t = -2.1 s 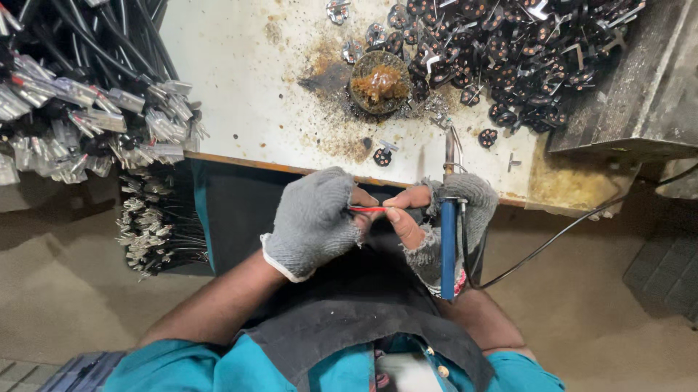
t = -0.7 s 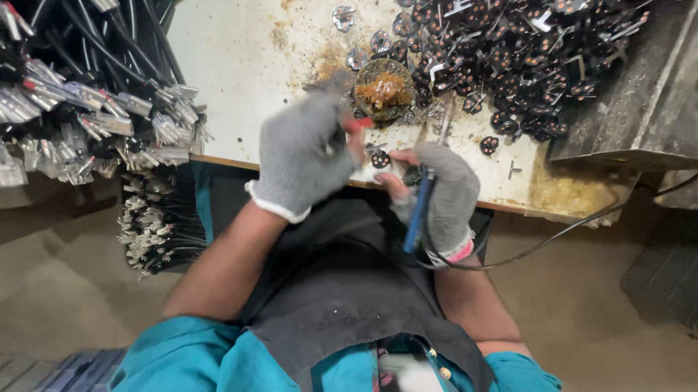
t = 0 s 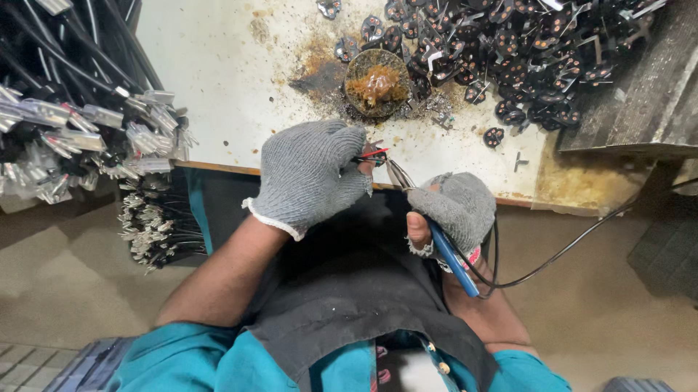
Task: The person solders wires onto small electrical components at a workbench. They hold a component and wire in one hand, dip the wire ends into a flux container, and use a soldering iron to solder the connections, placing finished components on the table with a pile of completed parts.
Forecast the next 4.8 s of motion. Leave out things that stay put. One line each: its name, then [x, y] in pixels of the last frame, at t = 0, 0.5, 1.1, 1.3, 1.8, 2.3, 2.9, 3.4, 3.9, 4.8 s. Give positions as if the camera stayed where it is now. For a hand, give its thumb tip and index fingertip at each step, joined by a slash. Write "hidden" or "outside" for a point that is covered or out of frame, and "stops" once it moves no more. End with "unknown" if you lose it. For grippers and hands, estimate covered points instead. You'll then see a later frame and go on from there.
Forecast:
blue-handled soldering iron: [433, 228] [426, 222] [411, 224] [422, 226] [408, 224] [410, 228] [433, 188] [440, 185] [446, 197] [462, 166]
black cable with red and green wires: [358, 159] [357, 156] [353, 158] [353, 159] [354, 157] [353, 160] [353, 166] [348, 176] [349, 189] [311, 81]
round black component with copper contacts: [377, 157] [376, 154] [369, 154] [369, 156] [368, 153] [369, 155] [369, 164] [378, 166] [374, 160] [325, 30]
left hand: [368, 165]/[354, 158] [366, 163]/[351, 153] [362, 165]/[349, 150] [361, 164]/[348, 151] [364, 164]/[348, 148] [361, 168]/[347, 154] [358, 173]/[345, 160] [365, 183]/[364, 171] [367, 202]/[361, 189] [343, 96]/[328, 88]
right hand: [405, 213]/[413, 198] [401, 206]/[405, 190] [388, 206]/[387, 197] [401, 214]/[410, 195] [391, 201]/[400, 220] [387, 219]/[388, 204] [402, 164]/[422, 144] [377, 168]/[386, 174] [388, 191]/[426, 168] [403, 143]/[418, 153]

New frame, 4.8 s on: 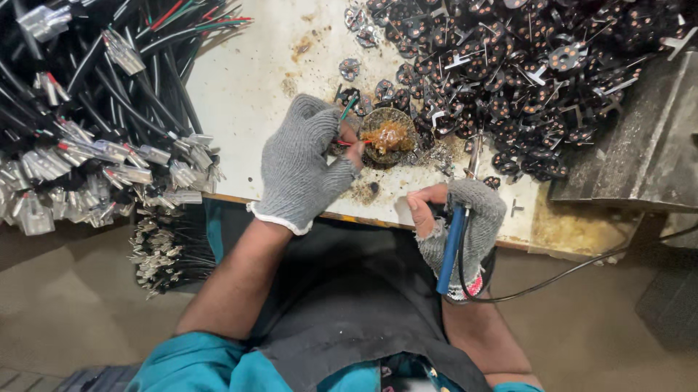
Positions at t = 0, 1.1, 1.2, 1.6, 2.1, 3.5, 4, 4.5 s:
blue-handled soldering iron: [460, 212] [459, 256] [449, 256] [422, 222] [416, 226] [418, 264] [407, 265] [417, 265]
black cable with red and green wires: [335, 136] [363, 253] [366, 248] [349, 221] [342, 211] [354, 208] [355, 199] [353, 205]
round black component with copper contacts: [349, 98] [401, 234] [398, 234] [382, 211] [376, 208] [372, 204] stops
left hand: [360, 149]/[348, 143] [389, 277]/[381, 269] [380, 265]/[373, 255] [366, 227]/[356, 215] [363, 222]/[351, 213] [366, 211]/[363, 195] [362, 213]/[363, 189] [365, 206]/[363, 193]
right hand: [410, 190]/[422, 198] [399, 250]/[409, 224] [401, 249]/[433, 236] [380, 216]/[389, 196] [379, 219]/[389, 203] [398, 248]/[401, 236] [387, 244]/[394, 257] [397, 253]/[398, 238]

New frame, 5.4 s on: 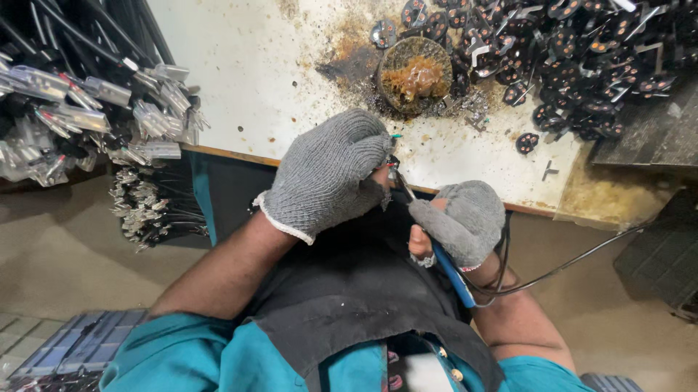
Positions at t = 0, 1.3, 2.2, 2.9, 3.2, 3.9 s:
blue-handled soldering iron: [434, 240] [440, 204] [480, 196] [496, 194] [499, 194] [461, 207]
black cable with red and green wires: [373, 167] [370, 179] [371, 177] [352, 119] [355, 120] [380, 197]
round black component with copper contacts: [393, 164] [394, 174] [397, 185] [394, 150] [397, 149] [388, 218]
left hand: [383, 171]/[385, 149] [382, 180]/[385, 157] [390, 183]/[388, 169] [388, 115]/[370, 112] [387, 115]/[372, 115] [384, 208]/[394, 200]
right hand: [406, 225]/[409, 211] [406, 180]/[408, 167] [424, 179]/[460, 172] [431, 182]/[496, 171] [435, 182]/[499, 167] [416, 212]/[429, 189]

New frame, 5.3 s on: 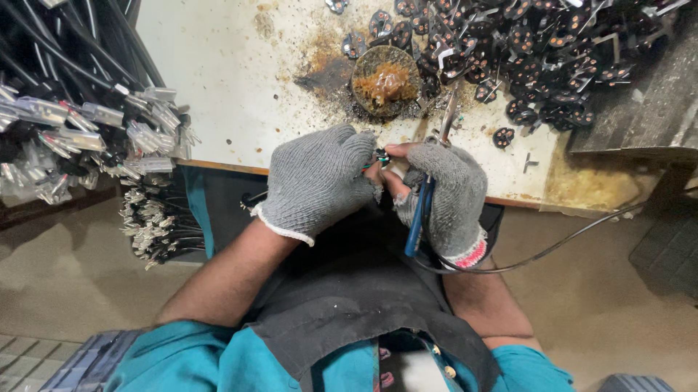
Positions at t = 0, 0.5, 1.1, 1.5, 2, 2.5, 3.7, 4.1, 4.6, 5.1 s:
blue-handled soldering iron: [430, 177] [431, 227] [430, 227] [483, 198] [506, 123] [463, 191] [422, 194] [428, 197] [435, 189] [437, 186]
round black component with copper contacts: hidden hidden hidden hidden hidden [419, 167] [404, 141] [398, 148] [404, 145] [403, 145]
right hand: [387, 173]/[395, 149] [404, 211]/[408, 198] [403, 212]/[405, 198] [460, 207]/[479, 152] [472, 102]/[487, 95] [416, 179]/[426, 163] [395, 177]/[396, 183] [395, 166]/[395, 158] [391, 159]/[399, 155] [392, 159]/[402, 155]

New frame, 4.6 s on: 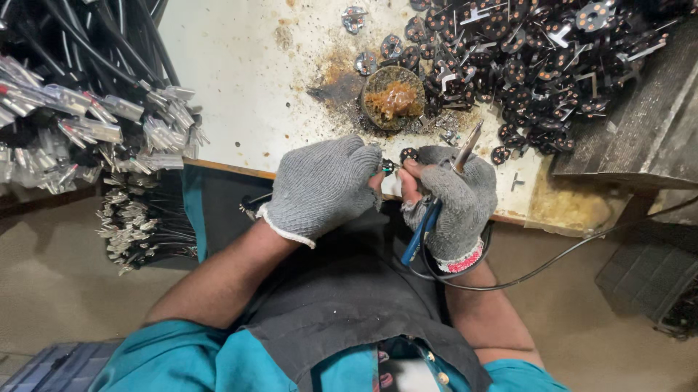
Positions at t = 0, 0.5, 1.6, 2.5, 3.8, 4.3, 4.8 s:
blue-handled soldering iron: [440, 198] [442, 196] [447, 201] [477, 214] [469, 262] [470, 238] [481, 242]
round black component with copper contacts: [409, 157] [409, 157] [412, 169] [395, 165] stops
black cable with red and green wires: hidden hidden hidden hidden [359, 243] [368, 224] [357, 224]
right hand: [400, 169]/[408, 165] [401, 168]/[411, 165] [434, 179]/[439, 168] [431, 196]/[454, 176] [407, 249]/[410, 245] [407, 228]/[411, 221] [419, 223]/[423, 217]

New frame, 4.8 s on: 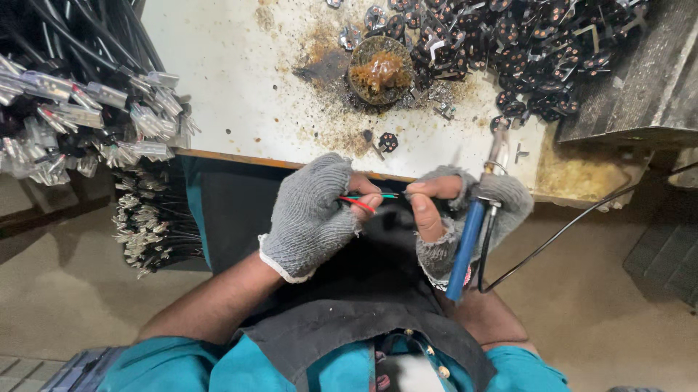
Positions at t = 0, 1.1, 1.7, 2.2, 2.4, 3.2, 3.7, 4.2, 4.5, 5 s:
blue-handled soldering iron: [478, 209] [450, 146] [425, 155] [439, 197] [442, 202] [415, 209] [431, 207] [414, 208] [427, 206] [418, 211]
black cable with red and green wires: [347, 198] [318, 82] [324, 76] [358, 155] [362, 155] stops
left hand: [377, 206]/[367, 199] [345, 83]/[329, 80] [347, 76]/[333, 72] [370, 163]/[366, 151] [373, 163]/[369, 151] [368, 157]/[362, 135] [370, 160]/[359, 139] stops
right hand: [412, 194]/[416, 188] [409, 125]/[414, 116] [389, 147]/[397, 139] [408, 203]/[428, 163] [412, 198]/[426, 169] [397, 188]/[406, 209] [406, 193]/[409, 179] [392, 198]/[405, 219] [406, 195]/[408, 183] [398, 205]/[404, 199]

